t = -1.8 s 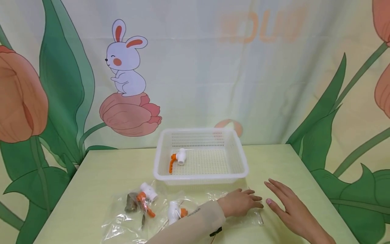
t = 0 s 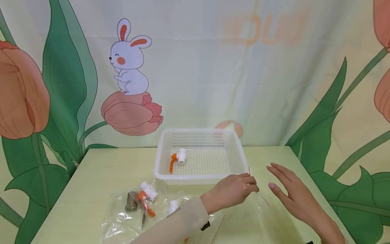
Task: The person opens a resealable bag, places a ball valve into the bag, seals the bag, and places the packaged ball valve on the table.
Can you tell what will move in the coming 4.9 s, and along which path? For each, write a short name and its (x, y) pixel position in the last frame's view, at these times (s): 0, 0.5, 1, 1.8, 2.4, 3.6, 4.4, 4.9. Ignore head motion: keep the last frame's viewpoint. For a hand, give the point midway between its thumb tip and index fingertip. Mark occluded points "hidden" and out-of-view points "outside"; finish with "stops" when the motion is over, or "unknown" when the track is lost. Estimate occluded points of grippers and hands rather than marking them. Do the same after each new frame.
clear resealable bag with red strip: (245, 209) (241, 202) (232, 195) (210, 183) (204, 182) (204, 184) (203, 185) (202, 181)
left hand: (242, 182) (236, 175) (227, 169) (207, 162) (200, 166) (195, 165) (199, 164) (187, 165)
right hand: (255, 170) (251, 164) (244, 157) (227, 150) (210, 159) (209, 165) (199, 167) (205, 166)

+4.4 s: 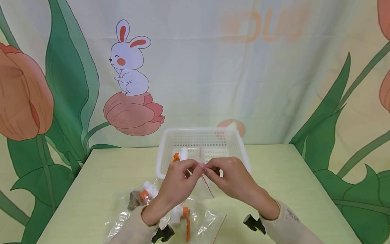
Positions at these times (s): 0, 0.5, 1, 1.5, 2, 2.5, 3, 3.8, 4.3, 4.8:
clear resealable bag with red strip: (203, 184) (202, 180) (201, 176) (190, 176) (167, 175) (153, 172) (144, 174) (148, 174) (147, 175) (146, 179)
white ball valve with orange handle: (181, 156) (181, 156) (181, 156) (181, 156) (181, 156) (181, 156) (181, 156) (181, 156) (177, 155) (174, 160)
left hand: (199, 164) (187, 165) (175, 164) (169, 165) (157, 164) (142, 164) (132, 166) (137, 169) (136, 172) (134, 174)
right hand: (199, 167) (205, 166) (215, 162) (208, 162) (203, 156) (203, 142) (194, 134) (185, 148) (177, 157) (171, 165)

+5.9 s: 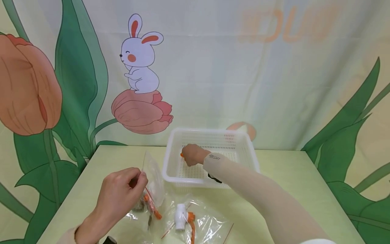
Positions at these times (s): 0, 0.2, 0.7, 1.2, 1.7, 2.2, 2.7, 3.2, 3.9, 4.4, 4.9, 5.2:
clear resealable bag with red strip: (153, 181) (153, 181) (152, 182) (154, 181) (159, 178) (166, 176) (174, 178) (181, 180) (192, 181) (194, 182) (192, 185) (176, 184)
white ball valve with orange handle: (185, 153) (186, 153) (186, 152) (188, 146) (191, 146) (198, 143) (211, 137) (223, 134) (229, 138) (220, 159) (215, 170) (209, 174)
left hand: (141, 176) (141, 175) (140, 175) (142, 174) (148, 172) (158, 168) (166, 166) (173, 164) (183, 161) (187, 160) (190, 161) (193, 163)
right hand: (185, 157) (187, 156) (188, 151) (188, 145) (193, 144) (201, 141) (216, 141) (232, 141) (245, 147) (238, 161) (227, 168) (219, 170)

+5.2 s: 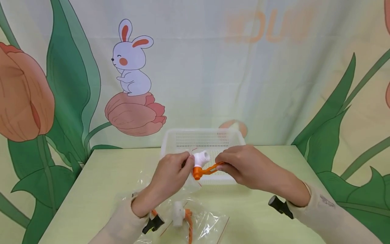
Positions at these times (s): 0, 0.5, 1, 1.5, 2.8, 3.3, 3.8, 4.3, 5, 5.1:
clear resealable bag with red strip: (171, 180) (161, 176) (157, 175) (156, 175) (181, 181) (190, 183) (194, 182) (194, 180) stops
white ball valve with orange handle: (199, 165) (195, 168) (194, 168) (189, 170) hidden (195, 186) (194, 191) (190, 192) (191, 188) (191, 188)
left hand: (186, 160) (187, 162) (187, 162) (186, 161) (192, 166) (190, 165) (188, 160) (186, 156) stops
right hand: (211, 163) (206, 165) (205, 166) (201, 166) (193, 169) (201, 170) (199, 162) (207, 162) (202, 166) (202, 165)

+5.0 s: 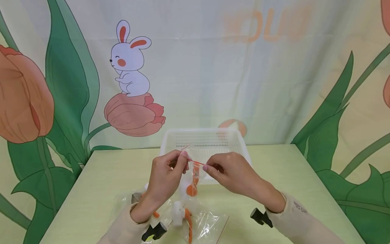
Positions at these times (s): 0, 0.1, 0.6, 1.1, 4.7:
clear resealable bag with red strip: (194, 176) (194, 176) (198, 177) (202, 177) (205, 174)
white ball valve with orange handle: (190, 187) (190, 187) (198, 188) (209, 192) (210, 188)
left hand: (184, 155) (184, 155) (184, 157) (182, 160) (195, 155)
right hand: (201, 165) (201, 164) (205, 157) (207, 153) (210, 151)

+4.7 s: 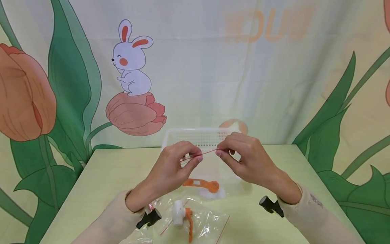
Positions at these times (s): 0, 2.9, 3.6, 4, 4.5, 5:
white ball valve with orange handle: (211, 188) (219, 184) (208, 183) (197, 185) stops
left hand: (196, 155) (181, 158) (179, 152) (178, 150) (179, 152) (180, 157)
right hand: (211, 151) (223, 146) (226, 147) (225, 150) (225, 153) (226, 157)

